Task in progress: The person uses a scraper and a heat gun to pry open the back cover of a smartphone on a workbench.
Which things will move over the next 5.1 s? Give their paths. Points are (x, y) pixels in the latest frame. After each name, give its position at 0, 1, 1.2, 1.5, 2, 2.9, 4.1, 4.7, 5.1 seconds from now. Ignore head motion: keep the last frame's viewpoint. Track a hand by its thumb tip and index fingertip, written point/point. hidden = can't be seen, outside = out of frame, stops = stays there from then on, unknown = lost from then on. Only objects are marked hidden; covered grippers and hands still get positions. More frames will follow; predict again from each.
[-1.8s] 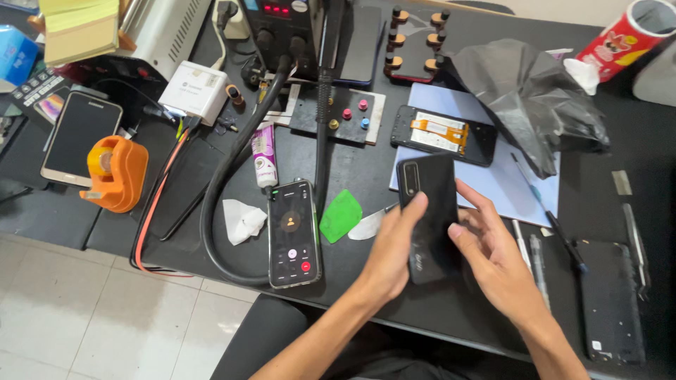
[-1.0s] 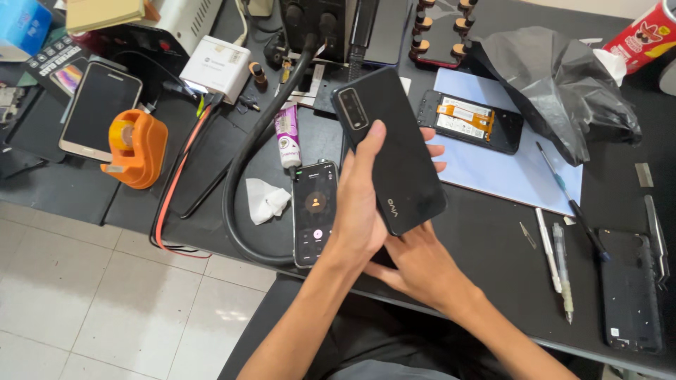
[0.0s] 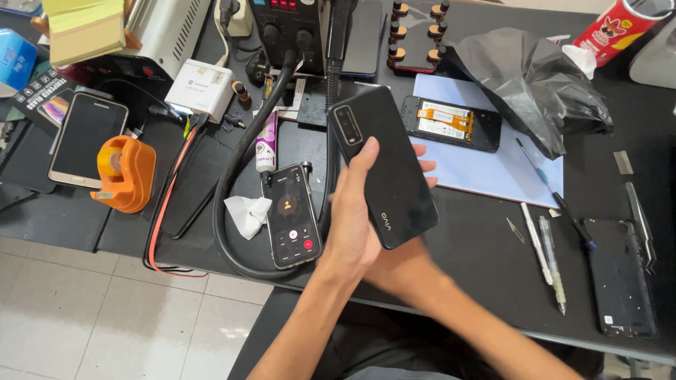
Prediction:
black Vivo smartphone: (383, 167) (392, 176) (408, 192) (419, 208) (429, 210) (453, 227) (461, 222) (466, 224) (445, 218)
thin metal scraper with black label: hidden (427, 316) (459, 264) (560, 257) (585, 257) (580, 266) (574, 250) (557, 254) (574, 252)
left hand: (368, 141)/(410, 143) (381, 155)/(413, 154) (399, 168)/(436, 178) (410, 185)/(446, 198) (425, 203)/(458, 217) (454, 219)/(486, 232) (478, 218)/(492, 188) (487, 223)/(497, 196) (459, 211)/(463, 183)
right hand: (338, 243)/(342, 202) (448, 304)/(423, 292) (480, 281)/(462, 258) (545, 276)/(553, 246) (535, 260)/(532, 247) (517, 284)/(515, 262) (520, 260)/(518, 247) (522, 256)/(525, 244) (525, 251)/(523, 241)

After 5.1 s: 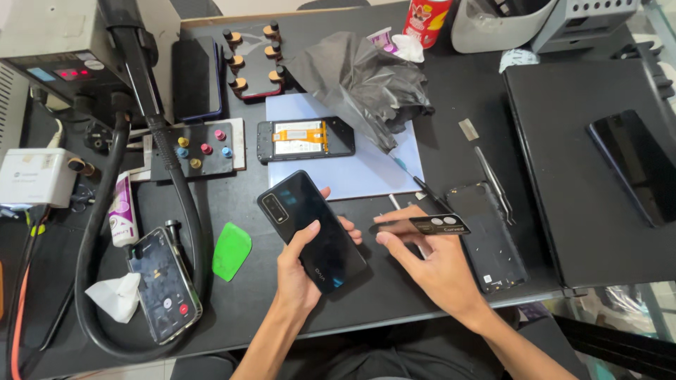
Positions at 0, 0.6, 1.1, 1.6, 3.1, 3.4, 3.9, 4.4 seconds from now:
thin metal scraper with black label: (423, 226) (409, 246) (393, 265) (394, 255) (399, 237) (395, 231) stops
left hand: (316, 225)/(324, 191) (303, 224)/(316, 190) (306, 225)/(310, 192) (313, 222)/(315, 192) (326, 226)/(336, 198) (323, 223)/(336, 196) (319, 225)/(331, 196) (315, 223)/(326, 195)
right hand: (384, 240)/(381, 231) (369, 255)/(372, 247) (359, 260)/(362, 252) (359, 256)/(361, 248) (363, 263)/(366, 264) (364, 263)/(365, 258) (365, 258)/(360, 253) (361, 263)/(360, 262)

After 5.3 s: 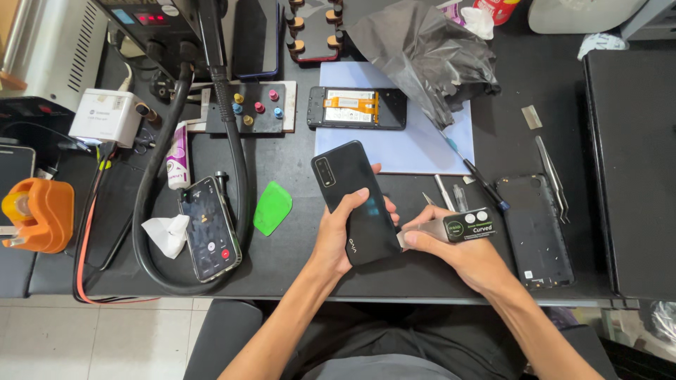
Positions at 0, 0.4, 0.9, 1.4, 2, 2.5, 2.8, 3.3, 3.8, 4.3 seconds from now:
thin metal scraper with black label: (448, 229) (444, 230) (445, 233) (447, 236) (442, 244) (444, 240) (445, 240) (446, 238) (443, 243) (441, 250)
right hand: (411, 238)/(408, 237) (404, 241)/(409, 246) (402, 236)/(408, 243) (404, 235)/(405, 244) (401, 240)/(403, 255) (400, 235)/(405, 255) (400, 235)/(405, 255) (401, 235)/(406, 253) (400, 236)/(404, 254) (397, 242)/(399, 258)

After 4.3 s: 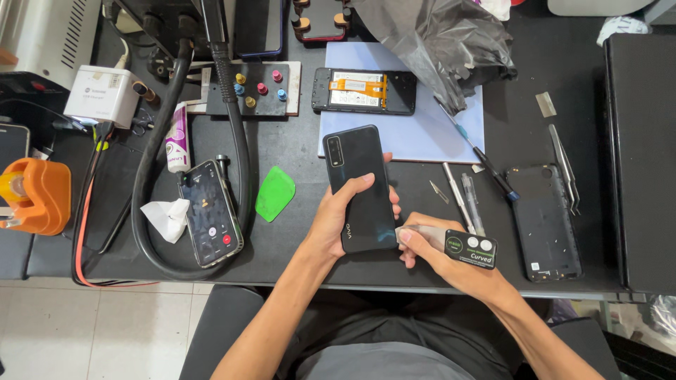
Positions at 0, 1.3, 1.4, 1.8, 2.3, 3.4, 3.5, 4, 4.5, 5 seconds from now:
black Vivo smartphone: (360, 189) (351, 188) (350, 189) (348, 192) (354, 188) (375, 213) (375, 214) (376, 221) stops
thin metal scraper with black label: (448, 244) (447, 251) (447, 252) (449, 253) (462, 234) (492, 218) (490, 213) (488, 206) (492, 221) (492, 222)
left hand: (370, 176)/(388, 156) (356, 172)/(367, 149) (355, 172)/(364, 148) (350, 177)/(357, 149) (329, 170)/(356, 139) (393, 262)/(423, 197) (399, 260)/(421, 198) (414, 264)/(415, 206) (407, 259)/(423, 210) (410, 250)/(421, 209)
right hand: (403, 234)/(404, 250) (408, 225)/(399, 240) (408, 225)/(399, 240) (409, 223)/(400, 240) (422, 213)/(420, 213) (439, 213)/(439, 212) (442, 213)/(440, 209) (445, 211)/(441, 204) (444, 221)/(438, 213) (443, 217)/(444, 211)

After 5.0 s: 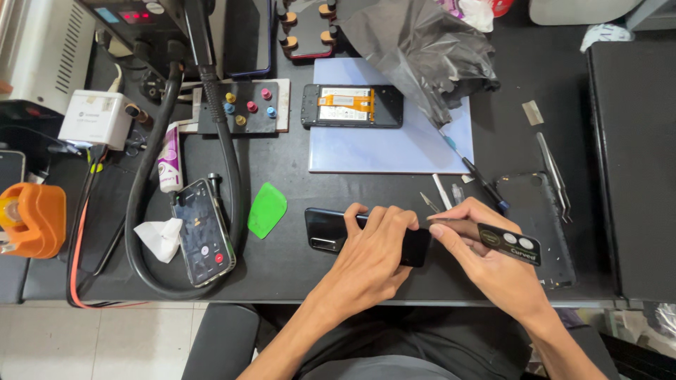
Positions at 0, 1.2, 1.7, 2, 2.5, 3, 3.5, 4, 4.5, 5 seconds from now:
thin metal scraper with black label: (486, 236) (495, 249) (484, 248) (490, 229) (495, 233) (497, 237) (510, 249) (495, 252) (487, 242) (484, 252)
right hand: (438, 232)/(438, 226) (445, 233)/(447, 230) (440, 236)/(439, 224) (442, 232)/(438, 225) (445, 232)/(442, 226) (445, 237)/(446, 232) (452, 235)/(454, 228) (441, 240)/(441, 235) (436, 240)/(437, 235) (431, 243)/(435, 241)

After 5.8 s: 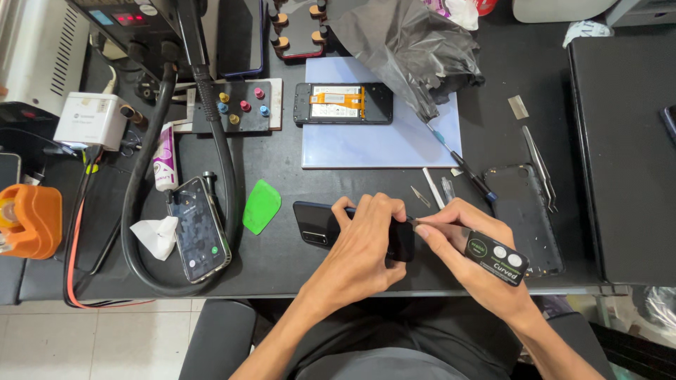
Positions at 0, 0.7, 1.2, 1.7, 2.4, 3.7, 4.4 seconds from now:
black Vivo smartphone: (354, 230) (354, 232) (356, 232) (355, 232) (357, 229) (337, 229) (337, 227)
thin metal scraper with black label: (471, 247) (470, 250) (469, 264) (469, 267) (467, 263) (444, 225) (438, 222)
left hand: (398, 265)/(398, 218) (395, 269)/(395, 222) (397, 270)/(404, 221) (397, 269)/(404, 221) (396, 265)/(404, 215) (375, 265)/(386, 207) (137, 234)/(149, 226)

